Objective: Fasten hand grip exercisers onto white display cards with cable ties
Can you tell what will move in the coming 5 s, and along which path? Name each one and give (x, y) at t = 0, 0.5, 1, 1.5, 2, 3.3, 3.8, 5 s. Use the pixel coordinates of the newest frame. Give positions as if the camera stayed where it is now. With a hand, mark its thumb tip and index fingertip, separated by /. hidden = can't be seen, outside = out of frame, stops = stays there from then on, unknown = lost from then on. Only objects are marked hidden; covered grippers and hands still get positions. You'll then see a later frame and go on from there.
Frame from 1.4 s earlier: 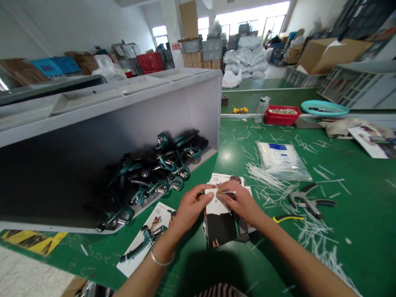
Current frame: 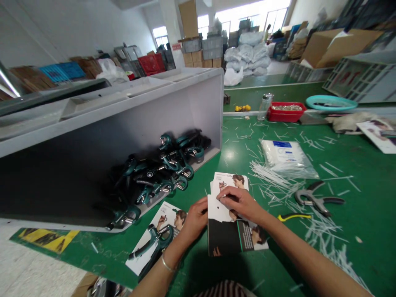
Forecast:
white printed display card: (235, 226) (238, 229) (226, 196) (224, 204) (229, 206) stops
teal and black hand grip exerciser: hidden hidden hidden hidden (172, 143) (228, 199) (229, 199) (226, 194)
white cable tie: (223, 197) (217, 203) (216, 210) (211, 213) (211, 213) hidden hidden hidden
left hand: (216, 207)/(223, 209) (212, 202)/(213, 199) (214, 211)/(210, 206) (163, 162)/(170, 156) (172, 154)/(170, 151) (227, 192)/(230, 193) (226, 190)/(229, 191) (226, 197)/(226, 190)
right hand: (222, 199)/(219, 198) (221, 212)/(219, 213) unknown

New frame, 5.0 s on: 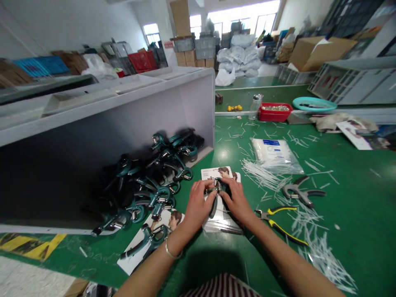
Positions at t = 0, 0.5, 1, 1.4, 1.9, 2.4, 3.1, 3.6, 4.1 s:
white printed display card: (220, 200) (224, 204) (224, 203) (219, 204) (220, 198) (222, 198) (217, 192) (214, 190) (211, 188)
teal and black hand grip exerciser: (218, 191) (221, 191) (219, 194) (220, 194) (220, 190) (222, 191) (216, 187) (213, 185) (211, 185)
white cable tie: hidden hidden (211, 215) (209, 210) (218, 206) (223, 205) (210, 201) (203, 201) (208, 199)
left hand: (219, 193)/(219, 187) (218, 187)/(219, 190) (213, 212)/(207, 206) (205, 212)/(207, 211) (216, 207)/(220, 205) (220, 209)/(222, 207) (210, 199)/(212, 200) (195, 200)/(195, 197) (205, 199)/(206, 197)
right hand: (224, 192)/(220, 179) (225, 190)/(222, 179) (225, 200)/(222, 198) (224, 214)/(221, 212) (221, 206)/(222, 207) (230, 209)/(223, 207) (218, 205)/(219, 208) (213, 201)/(209, 202) (213, 198)/(212, 200)

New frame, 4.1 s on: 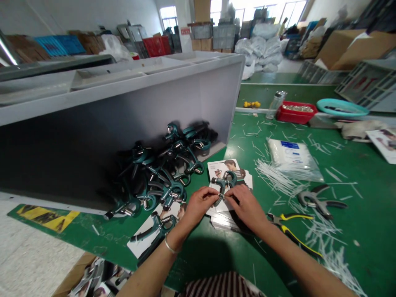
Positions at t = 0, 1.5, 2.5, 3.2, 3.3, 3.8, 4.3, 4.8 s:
white printed display card: (226, 186) (227, 186) (230, 188) (234, 191) (236, 191) (233, 188) (233, 191) (227, 178)
teal and black hand grip exerciser: (226, 182) (227, 181) (233, 183) (239, 186) (240, 186) (237, 185) (236, 188) (230, 174)
yellow and black cutting pliers: (285, 223) (285, 223) (285, 223) (295, 208) (290, 200) (257, 199) (251, 198) (249, 211)
left hand: (219, 196)/(220, 195) (220, 197)/(221, 197) (221, 206)/(220, 200) (228, 189)/(225, 189) (230, 191)/(225, 189) (227, 194)/(223, 188) (228, 191)/(225, 189) (225, 188)/(222, 182)
right hand: (227, 196)/(226, 198) (227, 198)/(226, 200) (231, 199)/(230, 203) (299, 217)/(291, 209) (291, 213)/(281, 202) (263, 208)/(257, 188) (255, 207)/(253, 201) (247, 218)/(248, 201)

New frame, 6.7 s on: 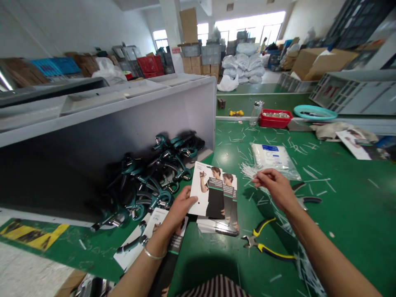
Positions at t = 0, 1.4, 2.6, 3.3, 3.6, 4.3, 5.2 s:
white printed display card: (207, 191) (199, 191) (201, 194) (201, 194) (204, 197) (209, 199) (218, 207)
white cable tie: (254, 179) (209, 194) (209, 192) (198, 194) (200, 194) hidden hidden
white cable tie: hidden hidden hidden hidden hidden (255, 177) (220, 184)
left hand: (199, 197)/(198, 189) (197, 198)/(194, 201) (191, 202)/(196, 196) (190, 198)/(189, 186) (186, 194)/(189, 188) (191, 194)/(191, 188) (204, 190)/(205, 187)
right hand: (257, 175)/(256, 177) (207, 192)/(204, 193) (207, 192)/(204, 192) (202, 197)/(197, 197) (201, 197)/(199, 197) (254, 179)/(254, 180) (228, 190)/(224, 187)

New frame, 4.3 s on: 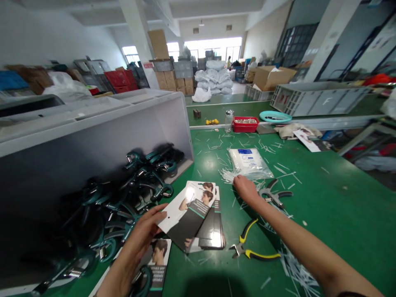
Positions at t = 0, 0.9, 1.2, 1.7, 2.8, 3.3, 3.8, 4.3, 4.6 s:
white printed display card: (187, 215) (201, 223) (201, 222) (203, 218) (197, 231) (200, 233) (197, 207) (196, 207) (200, 209)
white cable tie: (235, 181) (199, 197) (198, 196) (203, 191) (191, 202) (185, 215) (185, 203) (182, 219) (182, 219)
left hand: (170, 212)/(171, 205) (182, 206)/(185, 201) (182, 206)/(183, 201) (182, 201)/(187, 197) (178, 219)/(185, 216) (176, 216)/(179, 209) (177, 201)/(175, 202) (139, 226)/(152, 214) (146, 206)/(148, 207)
right hand: (234, 183)/(234, 184) (206, 201)/(202, 200) (207, 205)/(202, 203) (198, 196)/(198, 196) (186, 207)/(184, 208) (185, 218)/(184, 212) (194, 194)/(193, 196) (202, 210)/(200, 210) (211, 205)/(211, 204)

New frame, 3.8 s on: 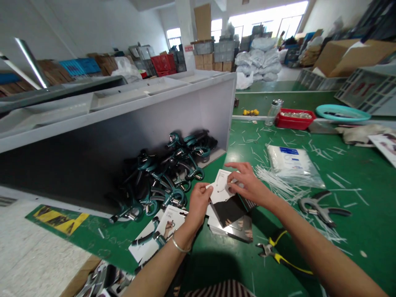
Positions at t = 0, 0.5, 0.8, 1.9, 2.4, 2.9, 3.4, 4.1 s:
teal and black hand grip exerciser: hidden hidden hidden (242, 180) (238, 195) stops
white cable tie: (220, 190) (214, 203) (214, 203) hidden hidden hidden hidden hidden
left hand: (213, 186)/(210, 186) (179, 199)/(190, 192) (186, 184)/(186, 185) (236, 225)/(242, 208) (223, 190)/(228, 188) (238, 188)/(240, 187) (237, 187)/(240, 186) (238, 188)/(240, 189)
right hand: (232, 183)/(231, 185) (236, 201)/(233, 200) (249, 199)/(247, 198) (250, 189)/(254, 190) (251, 209)/(251, 203) (245, 201)/(238, 199) (242, 188)/(241, 191) (240, 191)/(238, 194)

